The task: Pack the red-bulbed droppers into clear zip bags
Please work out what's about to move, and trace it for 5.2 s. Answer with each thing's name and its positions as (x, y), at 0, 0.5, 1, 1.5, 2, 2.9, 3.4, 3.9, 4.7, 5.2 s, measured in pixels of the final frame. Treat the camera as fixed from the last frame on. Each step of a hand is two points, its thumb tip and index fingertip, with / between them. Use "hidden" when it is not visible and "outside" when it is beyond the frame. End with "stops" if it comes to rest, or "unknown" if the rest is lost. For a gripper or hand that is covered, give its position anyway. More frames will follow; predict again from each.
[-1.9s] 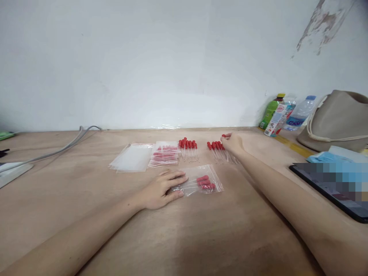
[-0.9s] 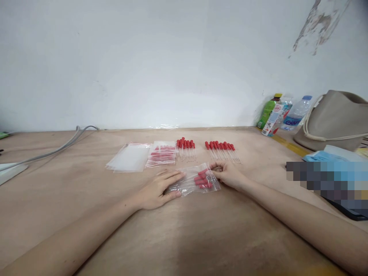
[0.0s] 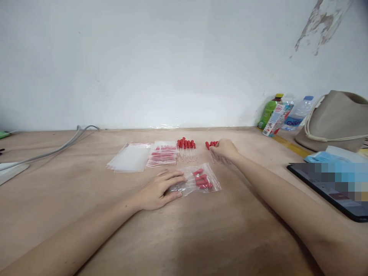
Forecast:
clear zip bag: (195, 179) (196, 179) (196, 180) (195, 180) (196, 180) (194, 182) (188, 140) (166, 150) (167, 146) (167, 146)
red-bulbed dropper: hidden (216, 145) (223, 157) (207, 169) (197, 176) hidden hidden hidden hidden hidden
right hand: (213, 148)/(216, 151) (212, 146)/(214, 149) (218, 156)/(227, 146) (210, 170)/(209, 168) (208, 171)/(210, 167) (199, 171)/(208, 171) (203, 134)/(201, 136) (172, 146)/(173, 152) (210, 148)/(213, 150) (224, 164)/(233, 153)

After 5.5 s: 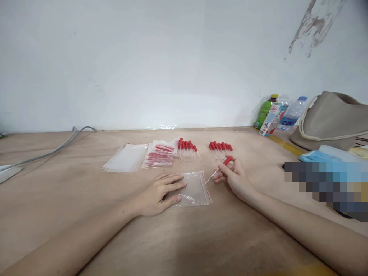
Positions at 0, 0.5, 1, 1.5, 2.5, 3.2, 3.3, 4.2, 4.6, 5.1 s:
red-bulbed dropper: (220, 169) (211, 169) (201, 178) (190, 186) (192, 185) (192, 185) (192, 185) (192, 185) hidden hidden
red-bulbed dropper: hidden hidden hidden hidden (209, 147) (217, 168) (206, 173) (190, 184) hidden hidden
left hand: (179, 198)/(188, 183) (181, 196)/(186, 175) (180, 194)/(186, 177) (180, 195)/(185, 183) (175, 193)/(186, 181) (178, 197)/(186, 176) (178, 198)/(186, 176) (179, 198)/(188, 180) stops
right hand: (219, 163)/(226, 159) (215, 167)/(215, 166) (207, 182)/(206, 178) (203, 185)/(198, 177) (206, 152)/(208, 140) (215, 165)/(219, 162) (215, 165)/(215, 166) (205, 163)/(204, 163) (185, 148)/(190, 140) (199, 151)/(200, 144)

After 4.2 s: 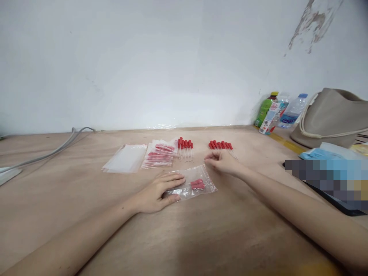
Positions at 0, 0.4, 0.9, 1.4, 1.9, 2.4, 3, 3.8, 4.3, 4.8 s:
bunch of red-bulbed droppers: (189, 148) (188, 147) (196, 148) (197, 149) (197, 149) (197, 149) hidden hidden hidden hidden
red-bulbed dropper: hidden hidden hidden (221, 158) (202, 177) (194, 183) hidden hidden hidden hidden
red-bulbed dropper: hidden hidden hidden hidden hidden hidden (197, 148) (204, 171) (194, 177) (191, 179)
right hand: (205, 162)/(204, 162) (184, 147)/(189, 139) (199, 150)/(200, 143) (216, 155)/(224, 143) (208, 177)/(206, 174) (206, 175)/(203, 175) (200, 149)/(198, 145) (208, 169)/(212, 166) (199, 177)/(204, 176) (194, 151)/(196, 147)

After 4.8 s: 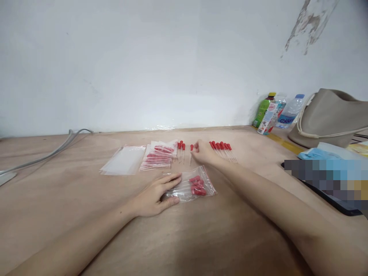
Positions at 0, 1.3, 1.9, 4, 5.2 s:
clear zip bag: (191, 184) (190, 184) (190, 183) hidden (131, 161)
red-bulbed dropper: (191, 153) (192, 179) hidden hidden hidden
right hand: (193, 152)/(195, 148) (204, 176)/(202, 176) (203, 166)/(204, 168) (201, 175)/(198, 172) (175, 151)/(183, 144)

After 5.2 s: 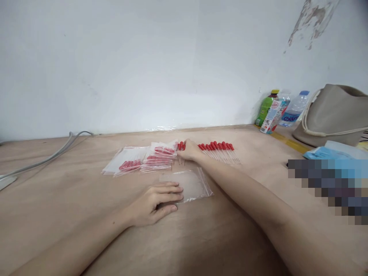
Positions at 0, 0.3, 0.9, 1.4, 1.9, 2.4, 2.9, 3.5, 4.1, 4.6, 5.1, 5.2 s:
bunch of red-bulbed droppers: (181, 150) (180, 147) (195, 150) (199, 152) (199, 152) (199, 152) (199, 152) (199, 152) hidden hidden hidden hidden
red-bulbed dropper: hidden hidden hidden (206, 144) (222, 166) (218, 169) (207, 182) (195, 193) stops
red-bulbed dropper: hidden hidden hidden (186, 166) (186, 166) (186, 166) (186, 166) (186, 166) (186, 166) (187, 156) (224, 166) (221, 167)
left hand: (175, 207)/(186, 198) (175, 208)/(187, 198) (176, 207)/(188, 197) (175, 203)/(184, 188) (178, 203)/(187, 189) (179, 203)/(187, 189) (179, 202)/(187, 181) (178, 200)/(187, 184) (178, 198)/(188, 188) (178, 202)/(188, 188) stops
right hand: (176, 152)/(184, 145) (174, 151)/(181, 144) (194, 151)/(197, 149) (204, 148)/(207, 146) (217, 164)/(226, 150) (219, 163)/(222, 159) (212, 185)/(212, 180) (206, 194)/(199, 182) (198, 163)/(201, 163) (189, 156)/(190, 155) (221, 161)/(228, 155) (220, 162)/(227, 158)

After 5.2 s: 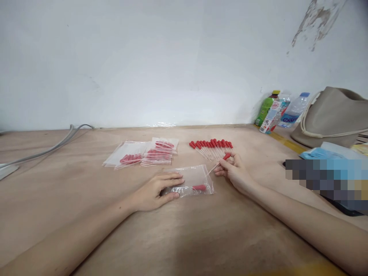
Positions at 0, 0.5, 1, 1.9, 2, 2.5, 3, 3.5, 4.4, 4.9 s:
red-bulbed dropper: (220, 163) (206, 176) (195, 183) (190, 182) (190, 182) (190, 182) (190, 182) (190, 182) hidden hidden
red-bulbed dropper: hidden hidden hidden hidden hidden (217, 154) (215, 164) (205, 172) (190, 178) (190, 178)
right hand: (218, 159)/(226, 155) (209, 179)/(208, 176) (206, 188)/(204, 183) (195, 149)/(198, 150) (194, 148)/(197, 149) (212, 149)/(216, 143) (217, 158)/(223, 154) (211, 173)/(213, 169) (200, 149)/(201, 150) (195, 147)/(197, 147)

